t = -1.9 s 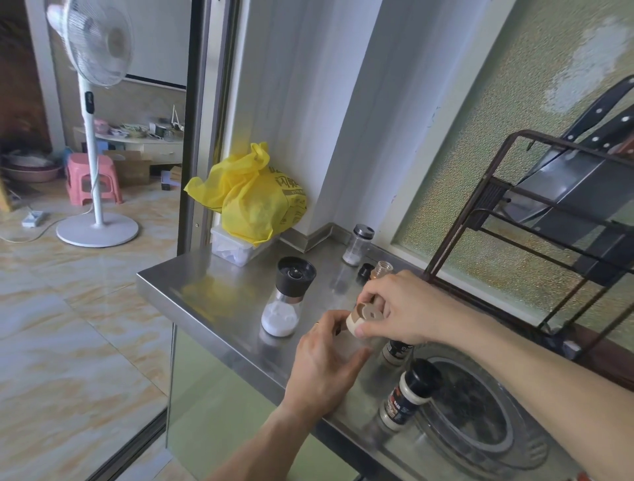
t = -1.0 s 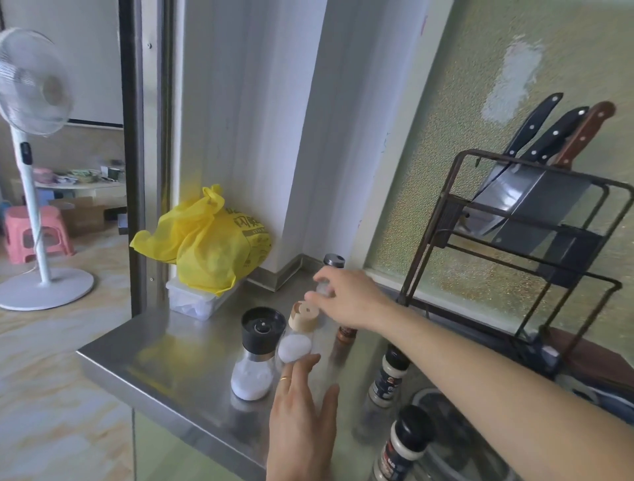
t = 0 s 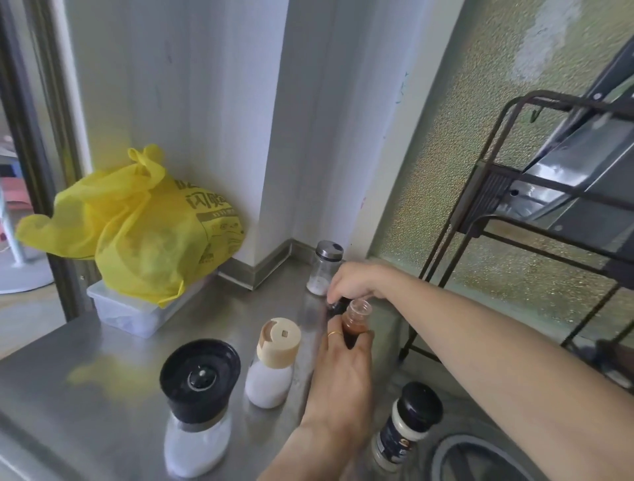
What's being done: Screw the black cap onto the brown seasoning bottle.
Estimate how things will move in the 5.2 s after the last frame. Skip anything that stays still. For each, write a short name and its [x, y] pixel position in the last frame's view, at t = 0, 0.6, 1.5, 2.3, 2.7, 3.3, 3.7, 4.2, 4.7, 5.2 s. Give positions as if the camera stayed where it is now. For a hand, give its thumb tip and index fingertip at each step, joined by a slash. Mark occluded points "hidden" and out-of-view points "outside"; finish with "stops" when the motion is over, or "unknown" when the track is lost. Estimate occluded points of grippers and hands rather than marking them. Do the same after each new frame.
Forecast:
black bottle cap: [339, 305] [365, 309] outside outside outside [356, 476] [351, 472] [389, 440] [339, 437] [324, 442]
brown seasoning bottle: [355, 322] outside outside outside outside outside outside outside outside outside
left hand: [350, 376]/[369, 329] [353, 442]/[384, 395] outside outside outside outside outside outside/[363, 433] outside/[317, 441] [175, 450]/[179, 392]
right hand: [332, 302]/[332, 296] [349, 321]/[363, 278] outside/[361, 431] outside/[348, 434] outside/[344, 434] outside/[347, 452] outside/[344, 443] [406, 434]/[396, 416] outside/[376, 454] [299, 383]/[305, 333]

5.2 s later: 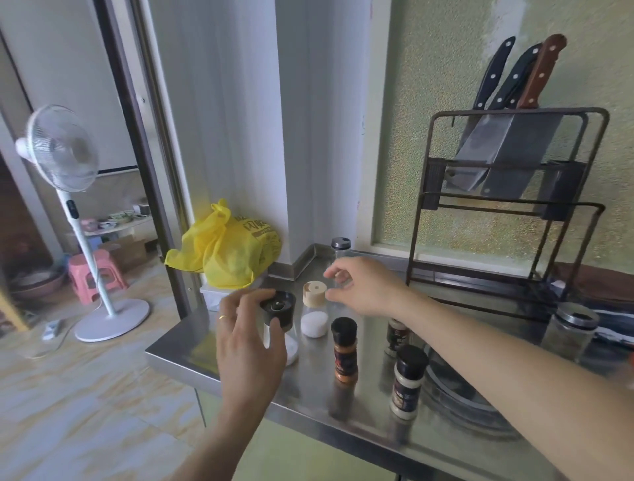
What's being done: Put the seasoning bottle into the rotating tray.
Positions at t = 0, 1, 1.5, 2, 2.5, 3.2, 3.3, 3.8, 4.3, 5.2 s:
white seasoning bottle with beige cap: [314, 309] [460, 258] [494, 321] [492, 325] [507, 326] stops
salt grinder with black top: [281, 325] [407, 234] [464, 300] [470, 301] [469, 314] [501, 312] stops
squeeze bottle with red nozzle: outside outside outside outside outside outside outside [531, 314] [476, 322] [471, 323]
steel-lidded shaker of brown spice: [569, 332] [569, 332] [569, 332] [569, 332] [569, 332] [569, 332] [569, 332] [569, 332] [568, 335] [536, 364]
left hand: [273, 324]/[271, 293] [423, 245]/[395, 195] [475, 314]/[454, 266] [479, 316]/[456, 269] [479, 322]/[449, 273] outside/[633, 371] outside/[632, 363] [485, 306]/[496, 258] [450, 319]/[439, 275] [450, 325]/[422, 277]
right hand: [324, 293]/[324, 274] [466, 246]/[467, 214] [500, 311]/[496, 287] [500, 312]/[494, 295] [533, 302]/[518, 273] outside outside [606, 325]/[600, 315] [564, 337]/[570, 299] [528, 363]/[528, 319]

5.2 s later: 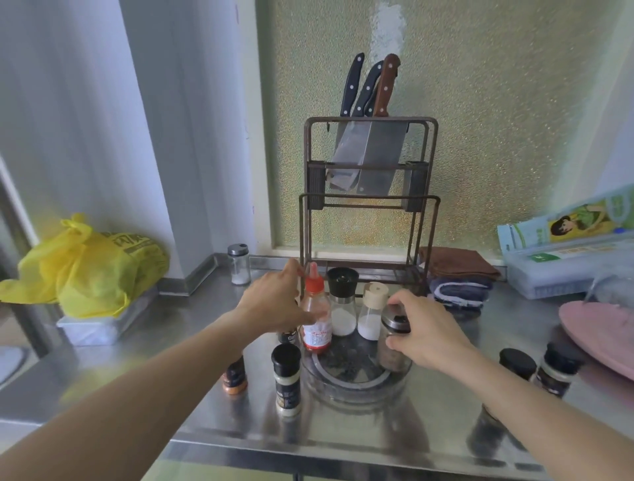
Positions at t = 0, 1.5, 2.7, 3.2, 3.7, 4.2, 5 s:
squeeze bottle with red nozzle: [315, 313] [314, 299] stops
steel-lidded shaker of white seasoning: [239, 265] [226, 234] [322, 343] [321, 352] stops
black-capped spice jar with dark label: [286, 380] [286, 380] [286, 380] [297, 361] [354, 358] stops
black-capped spice jar with dark label: [511, 375] [511, 375] [511, 375] [511, 375] [511, 375] [493, 364] [380, 358]
left hand: [325, 317]/[301, 275] [238, 231]/[231, 209] [303, 350]/[295, 314] [304, 361]/[311, 325] [365, 345]/[369, 320] [361, 345]/[370, 321] [340, 326]/[347, 292]
right hand: [388, 338]/[387, 300] [317, 338]/[327, 313] [305, 366]/[325, 346] [337, 384]/[347, 358] [429, 396]/[437, 371] [483, 374]/[498, 350] [421, 348]/[424, 319]

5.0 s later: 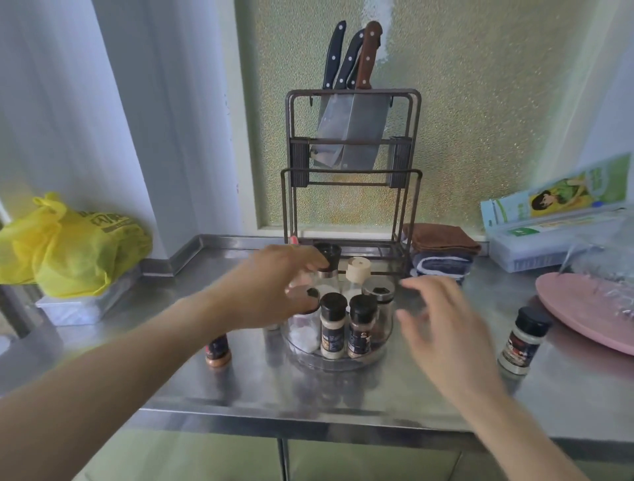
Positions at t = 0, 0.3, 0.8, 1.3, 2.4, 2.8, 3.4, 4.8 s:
black bottle cap: [209, 307] [209, 307] [206, 286] [336, 220] [326, 278] stops
brown seasoning bottle: [218, 352] [218, 352] [221, 317] [334, 253] [325, 291] stops
black-capped spice jar with dark label: [270, 304] [270, 304] [270, 304] [270, 304] [270, 304] [267, 295] [301, 198] [378, 270]
black-capped spice jar with dark label: [522, 341] [520, 342] [511, 323] [367, 238] [349, 286] stops
left hand: [319, 295]/[327, 262] [231, 317]/[234, 299] [217, 306]/[226, 282] [342, 236]/[351, 215] [283, 219]/[294, 216] [264, 296]/[271, 280] [314, 201]/[299, 181] [285, 279]/[294, 293]
right hand: [398, 315]/[401, 287] [542, 335]/[556, 314] [508, 329]/[513, 301] [364, 232]/[369, 202] [345, 281]/[350, 265] [407, 249]/[389, 248] [344, 221]/[353, 199] [378, 282]/[376, 261]

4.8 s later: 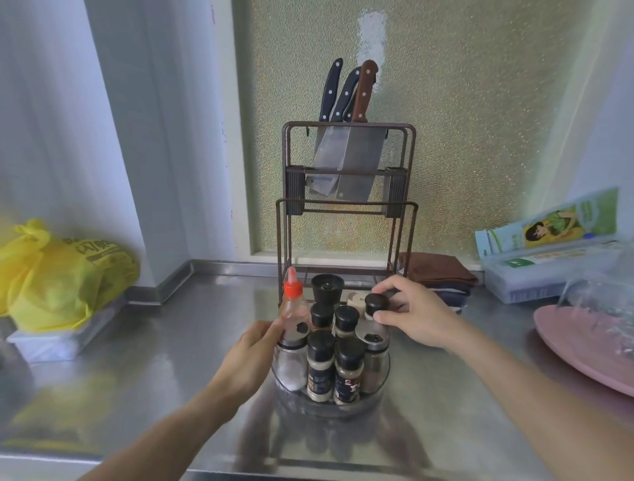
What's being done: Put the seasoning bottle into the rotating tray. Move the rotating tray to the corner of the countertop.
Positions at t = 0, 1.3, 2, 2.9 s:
white seasoning bottle with beige cap: [358, 303] [369, 318] [234, 249] [220, 241]
black bottle cap: [322, 313] [327, 311] [220, 259] [207, 255]
brown seasoning bottle: [321, 327] [326, 328] [220, 272] [209, 264]
salt grinder with black top: [328, 292] [345, 294] [231, 242] [212, 241]
squeeze bottle with red nozzle: [293, 303] [306, 295] [195, 246] [185, 247]
steel-lidded shaker of brown spice: [373, 357] [353, 370] [236, 292] [227, 272]
steel-lidded shaker of white seasoning: [291, 357] [285, 336] [182, 285] [182, 279]
black-capped spice jar with dark label: [320, 367] [301, 357] [198, 297] [200, 283]
black-capped spice jar with dark label: [375, 310] [378, 349] [263, 276] [244, 258]
black-capped spice jar with dark label: [348, 371] [320, 372] [216, 304] [216, 285]
black-capped spice jar with dark label: [346, 322] [347, 322] [241, 266] [225, 259]
clear round rotating tray: [331, 384] [331, 388] [226, 324] [216, 303]
left hand: [277, 316]/[286, 330] [273, 379]/[286, 357] [175, 323]/[190, 313] [184, 302]/[182, 300]
right hand: [374, 319]/[372, 298] [374, 383]/[372, 363] [271, 306]/[260, 299] [257, 284]/[249, 279]

